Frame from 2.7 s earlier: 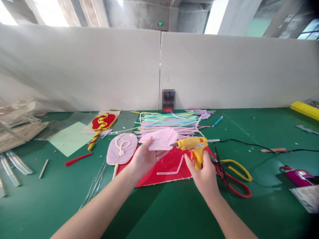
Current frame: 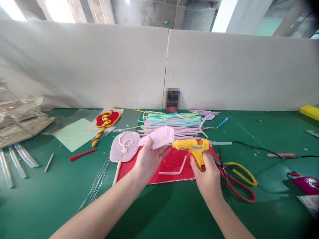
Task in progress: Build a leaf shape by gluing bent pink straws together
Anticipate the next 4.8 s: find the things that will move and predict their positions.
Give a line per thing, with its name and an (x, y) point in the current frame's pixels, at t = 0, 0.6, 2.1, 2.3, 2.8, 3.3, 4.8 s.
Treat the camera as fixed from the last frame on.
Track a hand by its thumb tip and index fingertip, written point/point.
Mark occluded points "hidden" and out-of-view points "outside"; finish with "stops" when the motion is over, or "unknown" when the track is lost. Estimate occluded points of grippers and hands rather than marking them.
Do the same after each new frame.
yellow hot glue gun: (195, 147) (199, 146) (200, 145) (200, 145) (202, 145) (203, 145) (207, 144)
right hand: (193, 159)/(196, 152) (196, 158)/(199, 153) (197, 158)/(200, 151) (197, 158)/(200, 152) (198, 156)/(201, 152) (198, 157)/(201, 152) (202, 154)/(204, 154)

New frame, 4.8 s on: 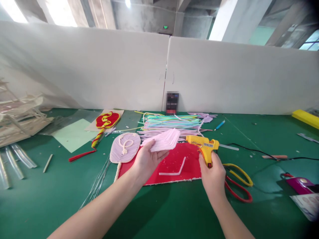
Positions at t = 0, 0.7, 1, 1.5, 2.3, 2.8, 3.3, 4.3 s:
pink straw leaf panel: (162, 140) (162, 142) (157, 137) (157, 146) (155, 156) stops
yellow hot glue gun: (205, 145) (213, 146) (202, 149) (207, 152) stops
single bent pink straw: (177, 173) (177, 173) (177, 173) (177, 175) (170, 176) (165, 173) stops
left hand: (156, 141)/(162, 138) (155, 142)/(161, 140) (152, 138)/(156, 134) (152, 147)/(154, 145) (142, 164)/(144, 165) (163, 174)/(163, 175) (157, 172)/(157, 173) (157, 171)/(158, 169)
right hand: (201, 156)/(203, 155) (204, 153)/(214, 153) (198, 156)/(200, 158) (182, 167)/(182, 170) (175, 168)/(176, 171) (172, 166)/(172, 168) (171, 165)/(172, 169) (173, 159)/(173, 161)

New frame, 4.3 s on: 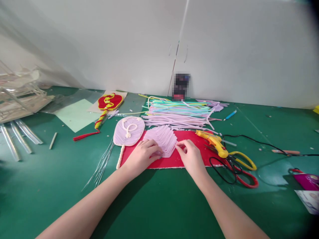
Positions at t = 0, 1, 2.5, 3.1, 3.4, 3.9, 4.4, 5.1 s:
left hand: (161, 156)/(162, 155) (161, 155)/(162, 155) (166, 162)/(171, 160) stops
right hand: (178, 146)/(178, 147) (178, 145)/(177, 145) (178, 146)/(176, 146) (179, 143)/(178, 144) (182, 140)/(179, 142) (185, 139)/(179, 141) (186, 138)/(182, 137) (182, 141)/(178, 139)

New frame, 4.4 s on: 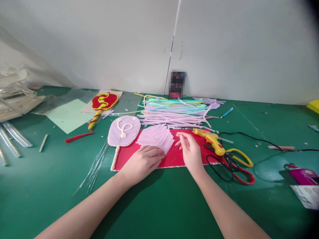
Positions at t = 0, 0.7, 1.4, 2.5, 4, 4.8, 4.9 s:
left hand: (161, 162)/(166, 160) (162, 161)/(166, 159) (162, 161)/(166, 160) (162, 160)/(167, 159) (148, 152)/(148, 153) (151, 147)/(152, 149) (155, 149)/(158, 151)
right hand: (182, 137)/(178, 136) (178, 140)/(174, 138) (176, 141)/(173, 142) (174, 142)/(171, 142) (161, 155)/(161, 154) (175, 141)/(173, 140) (175, 141)/(174, 140)

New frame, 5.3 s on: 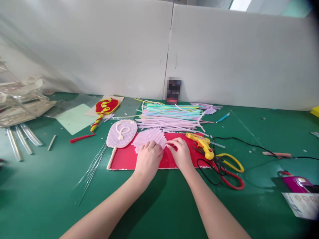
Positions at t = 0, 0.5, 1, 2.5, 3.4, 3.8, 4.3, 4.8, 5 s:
left hand: (160, 151)/(161, 152) (159, 150)/(160, 152) (159, 150)/(160, 151) (163, 146)/(163, 147) (162, 148)/(164, 142) (158, 146)/(161, 147) (155, 148)/(159, 148) stops
right hand: (169, 144)/(166, 143) (168, 144)/(167, 145) (168, 144)/(167, 145) (170, 144)/(167, 145) (168, 142)/(166, 142) (164, 145)/(165, 147) (162, 147)/(164, 149) stops

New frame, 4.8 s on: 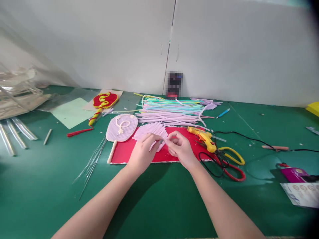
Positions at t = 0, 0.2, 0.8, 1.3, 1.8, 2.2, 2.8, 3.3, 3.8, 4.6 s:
pink straw leaf panel: (151, 135) (151, 135) (151, 135) (151, 135) (151, 135) (151, 135) (151, 135) (151, 137) (151, 138) (151, 145)
left hand: (159, 142)/(162, 142) (159, 142)/(163, 143) (158, 143)/(162, 142) (146, 134)/(150, 133) (110, 122)/(114, 118) (116, 122)/(113, 122) (101, 123)/(85, 117) (142, 133)/(140, 126) (141, 134)/(142, 127) (120, 128)/(114, 126)
right hand: (166, 140)/(170, 141) (165, 140)/(168, 141) (164, 142)/(167, 143) (179, 130)/(173, 138) (173, 135)/(173, 133) (171, 135)/(172, 139) (175, 133)/(172, 142) (171, 139)/(169, 136) (169, 139)/(166, 140) (165, 142)/(163, 139)

